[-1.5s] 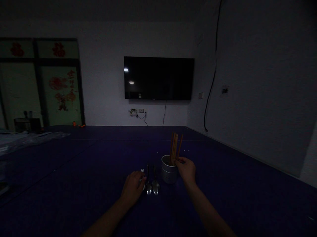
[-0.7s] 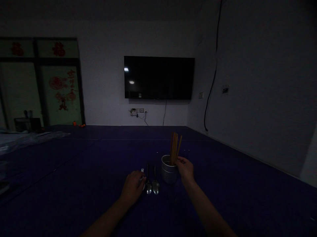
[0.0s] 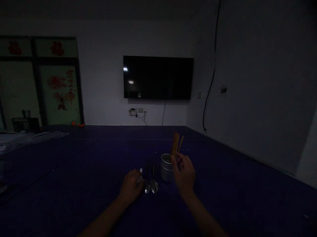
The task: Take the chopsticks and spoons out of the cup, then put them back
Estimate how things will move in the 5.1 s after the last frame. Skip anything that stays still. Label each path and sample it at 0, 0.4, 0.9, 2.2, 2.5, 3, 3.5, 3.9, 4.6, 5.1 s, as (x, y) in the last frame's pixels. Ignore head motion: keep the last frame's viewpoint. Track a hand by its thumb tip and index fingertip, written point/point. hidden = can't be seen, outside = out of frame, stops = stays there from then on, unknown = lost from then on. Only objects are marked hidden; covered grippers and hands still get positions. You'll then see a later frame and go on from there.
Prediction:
white plastic spoon: (140, 178) (140, 179) (141, 174) (139, 171) (139, 168) (152, 170) (151, 176) (150, 174) (147, 175) (146, 172)
left hand: (143, 181)/(144, 179) (143, 183)/(145, 179) (141, 183)/(146, 180) (137, 181)/(145, 180) (136, 178)/(145, 177) (149, 186)/(153, 179) (146, 189)/(150, 182) (138, 181)/(145, 174) (141, 180)/(144, 172) (137, 175)/(142, 172)
right hand: (172, 158)/(173, 155) (148, 181)/(147, 183) (145, 191)/(143, 191) (147, 192)/(144, 191) (147, 192)/(143, 191) (156, 174)/(154, 159) (157, 173)/(152, 168) (156, 172)/(152, 166) (153, 177)/(151, 174) (153, 175)/(150, 172)

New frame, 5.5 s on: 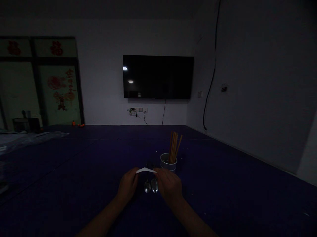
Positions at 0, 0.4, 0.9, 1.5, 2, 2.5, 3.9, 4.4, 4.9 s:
white plastic spoon: (147, 170) (163, 157) (178, 153) (174, 158) (173, 162) hidden (173, 162) stops
metal spoon: (147, 182) (147, 182) (147, 182) (147, 182) (147, 182) (147, 182) (147, 182) (147, 182) (149, 175)
left hand: (138, 173)/(143, 172) (141, 172)/(143, 177) (142, 174)/(142, 181) (143, 174)/(142, 183) (144, 175)/(142, 184) (144, 175)/(142, 184) (146, 177)/(143, 187) (146, 180)/(145, 187) (151, 189)/(152, 185)
right hand: (157, 174)/(152, 171) (172, 163)/(170, 161) (186, 157)/(182, 155) (180, 157)/(176, 158) (174, 161)/(171, 162) (174, 163)/(172, 162) (176, 160)/(174, 157) (153, 178)/(152, 178) (153, 185)/(153, 186)

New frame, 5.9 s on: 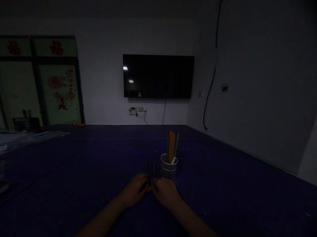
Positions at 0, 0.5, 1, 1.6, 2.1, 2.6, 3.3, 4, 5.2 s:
metal spoon: (146, 172) (145, 172) (146, 173) (144, 171) (145, 170) (148, 167) (156, 167) (155, 170) (185, 158)
left hand: (151, 189)/(152, 186) (149, 188)/(149, 189) (148, 191)/(149, 190) (148, 189)/(149, 190) (148, 189)/(149, 189) (150, 187)/(152, 190) (153, 190)/(155, 190) (149, 184)/(151, 178) (144, 177)/(143, 181)
right hand: (152, 187)/(153, 186) (152, 187)/(153, 187) (151, 187)/(153, 187) (151, 187)/(153, 187) (150, 182)/(151, 184) (151, 175)/(149, 183) (152, 170)/(152, 178) (154, 170)/(153, 176) (191, 158)/(187, 158)

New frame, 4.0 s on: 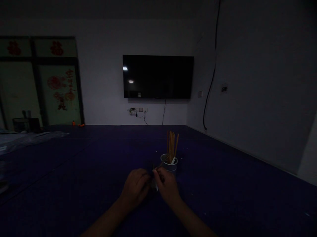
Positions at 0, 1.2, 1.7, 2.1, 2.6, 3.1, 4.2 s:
metal spoon: (155, 170) (185, 158) (179, 159) (178, 160) (178, 161) (177, 160) hidden
left hand: (149, 184)/(151, 178) (144, 177)/(144, 181) (145, 180)/(144, 187) (146, 182)/(145, 188) stops
right hand: (154, 171)/(153, 176) (191, 158)/(187, 158) (183, 156)/(180, 158) (180, 157)/(176, 160) (178, 158)/(175, 160) (178, 158)/(177, 155) (149, 188)/(149, 189)

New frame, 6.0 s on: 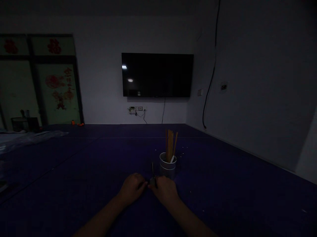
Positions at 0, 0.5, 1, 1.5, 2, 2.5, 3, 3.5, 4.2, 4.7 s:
metal spoon: (153, 177) (153, 177) (151, 177) (150, 177) (150, 177) (149, 177) (149, 177) (149, 178) stops
right hand: (151, 186)/(155, 185) (151, 186)/(155, 183) (151, 186)/(153, 183) (151, 186)/(152, 183) (152, 186)/(151, 182) (150, 185)/(150, 182) (150, 185)/(150, 182) (150, 185)/(149, 182) (150, 187)/(147, 181) (149, 184)/(146, 177)

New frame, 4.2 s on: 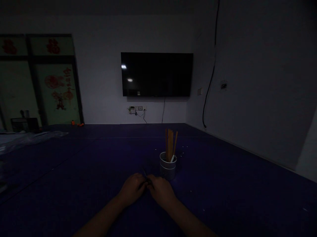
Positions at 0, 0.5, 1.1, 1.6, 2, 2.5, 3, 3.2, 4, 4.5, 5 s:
metal spoon: (147, 178) (146, 177) (144, 173) (140, 168) (139, 167) (139, 168) (150, 173) (150, 173) (172, 167) (174, 162) (173, 160)
left hand: (145, 184)/(146, 188) (146, 181)/(146, 187) (145, 174)/(146, 180) (143, 170)/(142, 179) (141, 169)/(141, 178) (140, 172)/(141, 177) (147, 180)/(148, 183) (147, 181)/(148, 182) (142, 174)/(144, 166) (143, 176)/(144, 167) (144, 176)/(146, 173)
right hand: (150, 186)/(147, 181) (149, 184)/(146, 177) (147, 185)/(142, 177) (146, 189)/(140, 178) (146, 190)/(139, 176) (141, 191)/(139, 178) (150, 175)/(149, 174) (151, 177)/(148, 177) (170, 167)/(166, 166) (172, 157)/(170, 159) (169, 158)/(169, 161)

